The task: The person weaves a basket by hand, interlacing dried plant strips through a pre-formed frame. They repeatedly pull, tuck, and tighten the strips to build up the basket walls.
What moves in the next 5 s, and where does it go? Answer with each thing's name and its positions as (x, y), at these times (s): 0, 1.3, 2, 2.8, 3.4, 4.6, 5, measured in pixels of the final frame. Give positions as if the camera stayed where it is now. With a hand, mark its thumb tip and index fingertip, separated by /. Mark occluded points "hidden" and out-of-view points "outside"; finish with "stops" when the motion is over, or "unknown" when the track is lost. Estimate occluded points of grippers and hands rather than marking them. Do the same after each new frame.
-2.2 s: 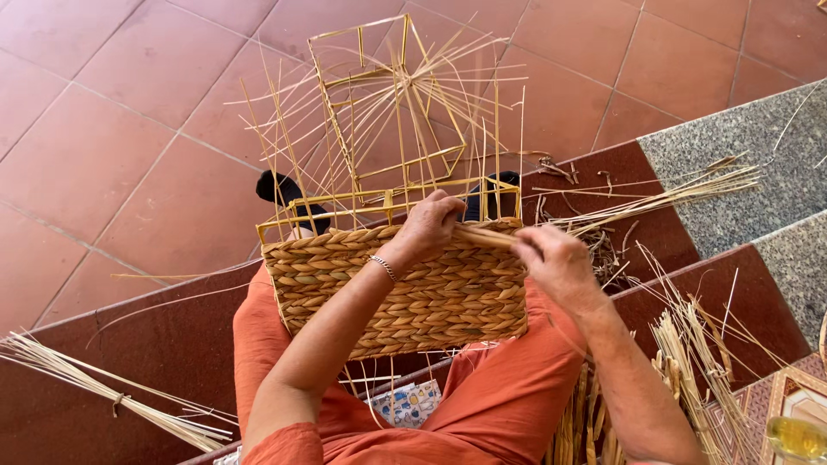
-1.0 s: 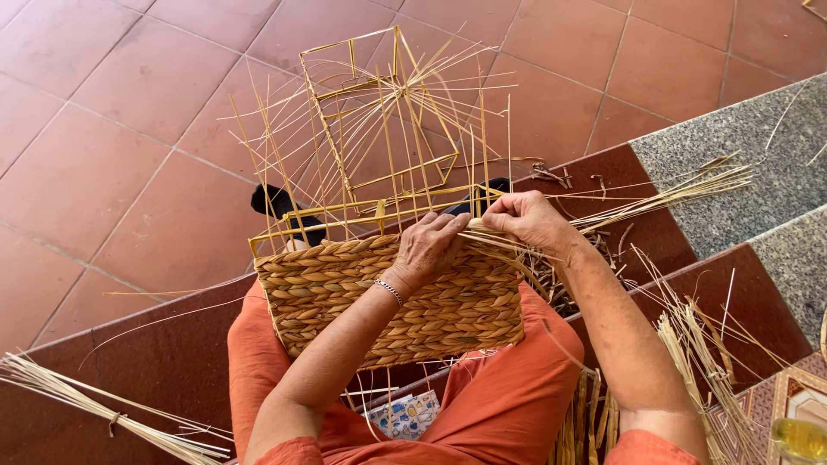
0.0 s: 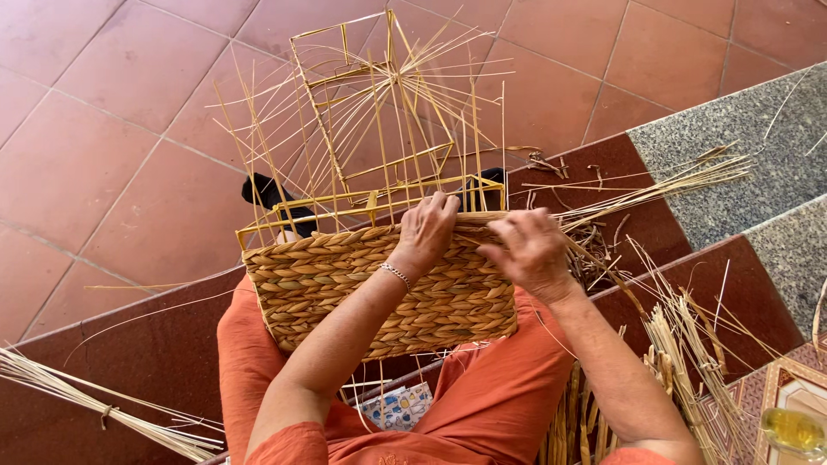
long dried plant strip: hidden hidden hidden (595, 386) (622, 370) (601, 240) (624, 197)
left hand: (446, 208)/(450, 199) (464, 225)/(461, 223) (451, 199)/(448, 194) (452, 210)/(450, 207) (452, 215)/(451, 211) (453, 240)/(458, 234) (461, 235)/(462, 232)
right hand: (479, 246)/(496, 223) (476, 211)/(494, 208) (619, 320)/(629, 326) (614, 348)/(617, 353) (619, 313)/(622, 303) (480, 221)/(487, 220) (473, 215)/(484, 211)

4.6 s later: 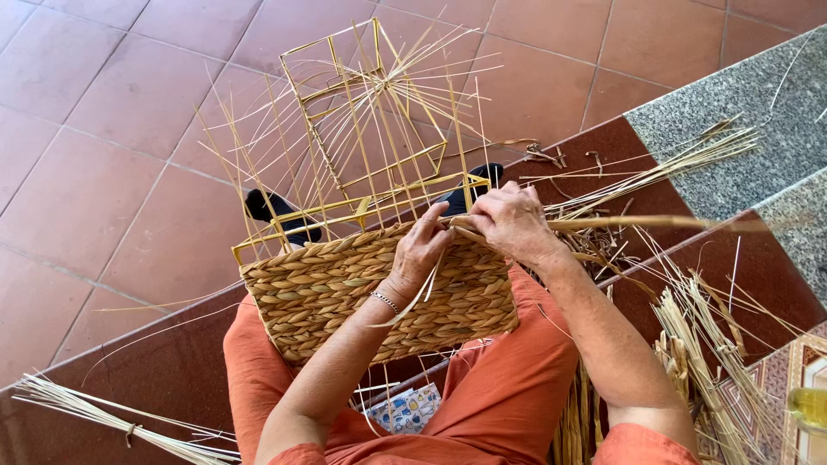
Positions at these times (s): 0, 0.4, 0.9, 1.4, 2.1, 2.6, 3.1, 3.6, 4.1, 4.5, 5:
partly woven rectangular basket on a yellow frame: (375, 282) (372, 279) (367, 281) (365, 283) (364, 284) (364, 283) (358, 278) (364, 276) (361, 280) stops
long dried plant strip: (588, 223) (607, 180) (552, 215) (546, 210) (613, 214) (559, 212) (510, 209) (649, 198) (468, 89) (470, 102) (496, 123)
left hand: (444, 237)/(448, 231) (451, 231)/(452, 227) (445, 209)/(444, 199) (457, 230)/(466, 202) (477, 220)/(470, 218) (459, 210)/(453, 210) (467, 211)/(471, 200) (477, 206)/(472, 212) (462, 197)/(453, 194) (462, 200)/(451, 185) (463, 222)/(465, 191)
right hand: (468, 216)/(475, 214) (462, 210)/(472, 206) (486, 239)/(494, 223) (490, 222)/(489, 212) (484, 209)/(492, 211) (475, 211)/(499, 210) (500, 241)/(503, 218) (558, 214)/(576, 197) (583, 167)/(589, 171) (503, 170)/(506, 184) (477, 190)/(480, 185)

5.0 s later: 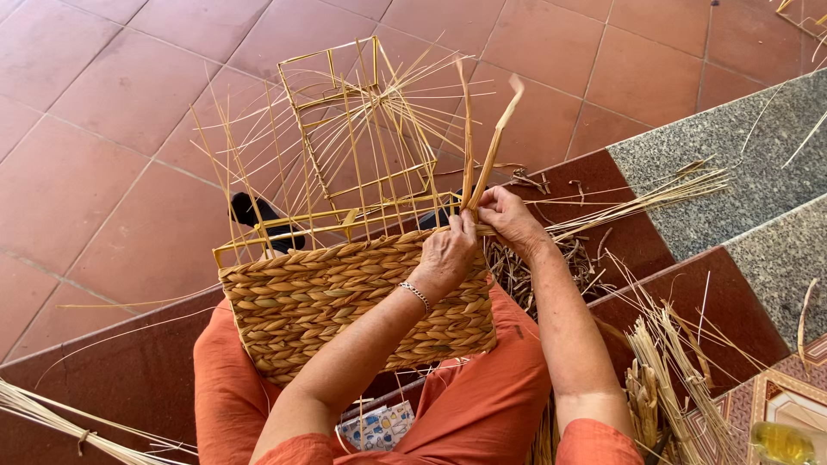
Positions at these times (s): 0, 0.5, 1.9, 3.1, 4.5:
long dried plant strip: (495, 145) (522, 140) (529, 213) (363, 298) (357, 329)
left hand: (457, 238)/(461, 208) (468, 244)/(458, 244) (419, 336)/(426, 328) (470, 213)/(474, 203) (470, 265)/(480, 249)
right hand: (473, 208)/(476, 203) (473, 216)/(478, 209) (551, 187)/(543, 184) (498, 237)/(498, 253) (479, 205)/(485, 200)

